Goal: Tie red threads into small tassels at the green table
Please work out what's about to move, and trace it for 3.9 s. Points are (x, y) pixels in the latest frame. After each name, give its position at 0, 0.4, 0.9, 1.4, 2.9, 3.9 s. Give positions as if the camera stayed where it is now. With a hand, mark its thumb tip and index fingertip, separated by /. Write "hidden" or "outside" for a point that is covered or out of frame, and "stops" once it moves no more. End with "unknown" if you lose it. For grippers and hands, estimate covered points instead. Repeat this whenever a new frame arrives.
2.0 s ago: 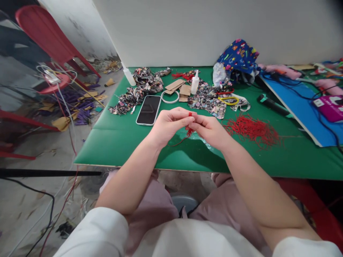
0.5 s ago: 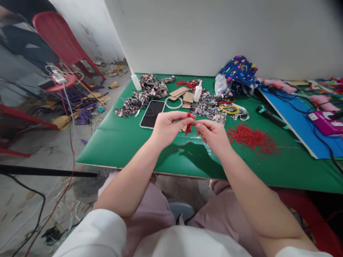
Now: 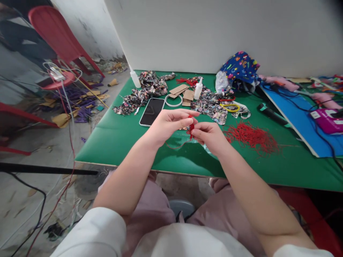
left hand: (195, 121)/(196, 121) (190, 123)/(193, 125) (196, 127)/(196, 128) (201, 126)/(200, 126) (190, 117)/(191, 118) (195, 120)/(196, 120)
right hand: (190, 131)/(188, 133) (187, 135)/(186, 136) (192, 133)/(188, 131) (191, 132)/(188, 134) (194, 138)/(190, 136) (190, 130)/(185, 138)

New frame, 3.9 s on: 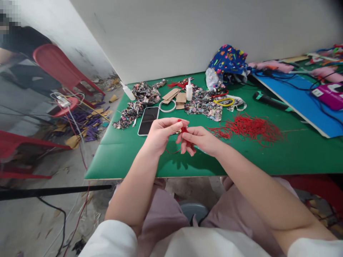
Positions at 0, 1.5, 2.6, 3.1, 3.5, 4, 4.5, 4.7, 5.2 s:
left hand: (184, 124)/(185, 123) (186, 129)/(187, 132) (186, 125)/(189, 128) (184, 125)/(187, 129) (180, 121)/(185, 126) (185, 123)/(189, 126) (184, 120)/(187, 123) (187, 125)/(190, 123) (187, 123)/(186, 121)
right hand: (180, 134)/(178, 143) (187, 126)/(180, 120) (188, 125)/(186, 127) (187, 127)/(189, 134) (184, 131)/(185, 140) (183, 133)/(180, 129) (182, 131)/(180, 135) (183, 130)/(180, 134) (181, 134)/(180, 136)

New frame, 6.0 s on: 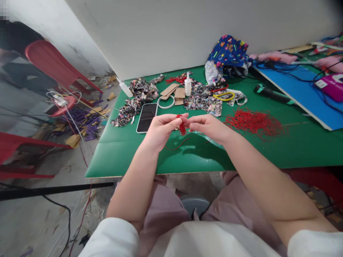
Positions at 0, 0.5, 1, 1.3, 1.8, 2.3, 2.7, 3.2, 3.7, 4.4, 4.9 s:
red ribbon: (182, 126) (184, 130) (187, 134) (185, 137) (184, 134) (189, 126) (192, 126) (194, 123) (192, 126) (191, 122) (189, 121)
left hand: (183, 120)/(184, 119) (184, 128)/(188, 127) (188, 136)/(190, 136) (189, 137)/(191, 139) (189, 128)/(190, 133) (189, 127)/(189, 125) (190, 127)/(191, 127) (191, 127)/(195, 121) (191, 128)/(192, 128) (188, 124)/(190, 123) (184, 118)/(186, 120)
right hand: (188, 125)/(181, 124) (188, 122)/(183, 129) (188, 124)/(187, 136) (187, 130)/(191, 136) (188, 125)/(190, 131) (190, 124)/(193, 129) (194, 125)/(194, 129) (195, 124)/(197, 129) (193, 125)/(195, 129) (191, 121)/(193, 126) (188, 118)/(189, 123)

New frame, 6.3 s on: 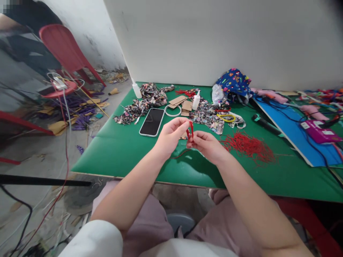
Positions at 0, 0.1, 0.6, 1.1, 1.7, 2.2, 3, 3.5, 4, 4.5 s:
red ribbon: (190, 131) (191, 131) (197, 137) (198, 137) (196, 134) (195, 137) (188, 132) (192, 129) (200, 136) (198, 138)
left hand: (189, 123)/(191, 125) (189, 124)/(190, 126) (194, 132)/(195, 133) (194, 136)/(194, 138) (192, 130)/(194, 132) (194, 128)/(196, 131) (189, 122)/(190, 126) (191, 123)/(192, 127) (197, 133)/(199, 134) (196, 134)/(198, 136)
right hand: (193, 137)/(191, 140) (193, 136)/(192, 137) (194, 135)/(193, 133) (197, 136)/(196, 139) (194, 135)/(192, 138) (195, 136)/(193, 138) (188, 139)/(187, 140) (197, 131)/(197, 133) (199, 132)/(196, 126) (197, 135)/(192, 134)

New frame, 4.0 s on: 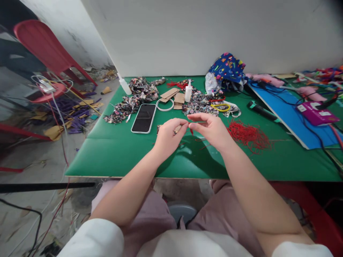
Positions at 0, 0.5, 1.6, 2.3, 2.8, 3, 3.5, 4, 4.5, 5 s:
red ribbon: (191, 128) (189, 131) (178, 121) (182, 136) (183, 135) (184, 133) (187, 140) (184, 137) (180, 132) (185, 137)
left hand: (187, 125)/(189, 126) (187, 127)/(190, 129) (177, 117)/(179, 119) (187, 127)/(188, 132) (184, 126)/(185, 130) (186, 128)/(186, 132) (188, 132)/(188, 136) (186, 128)/(188, 133) (182, 122)/(185, 125) (187, 128)/(189, 130)
right hand: (189, 125)/(186, 118) (187, 128)/(183, 127) (187, 125)/(183, 122) (180, 135)/(184, 140) (182, 137)/(182, 139) (183, 140)/(181, 130) (180, 141)/(184, 142) (180, 140)/(180, 143) (184, 144)/(182, 140) (185, 137)/(184, 139)

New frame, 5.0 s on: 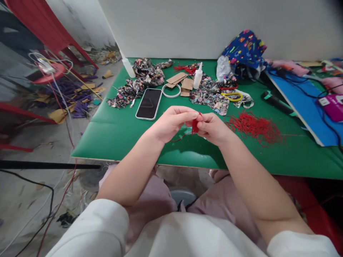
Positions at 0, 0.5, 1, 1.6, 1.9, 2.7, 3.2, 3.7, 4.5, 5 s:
red ribbon: (195, 124) (191, 123) (188, 118) (188, 117) (187, 117) (186, 123) (196, 116) (208, 95) (188, 106) (168, 108)
left hand: (199, 114)/(199, 117) (195, 109)/(197, 113) (189, 103)/(191, 108) (188, 104)/(189, 111) (187, 107)/(188, 112) (193, 119)/(190, 124) (195, 116)/(194, 120) (209, 94)/(203, 103) (183, 103)/(183, 108) (170, 100)/(169, 105)
right hand: (196, 124)/(193, 127) (189, 122)/(187, 127) (186, 121)/(185, 126) (185, 122)/(183, 126) (186, 122)/(184, 126) (188, 122)/(184, 113) (199, 116)/(197, 119) (209, 96)/(209, 103) (208, 109)/(210, 113) unknown

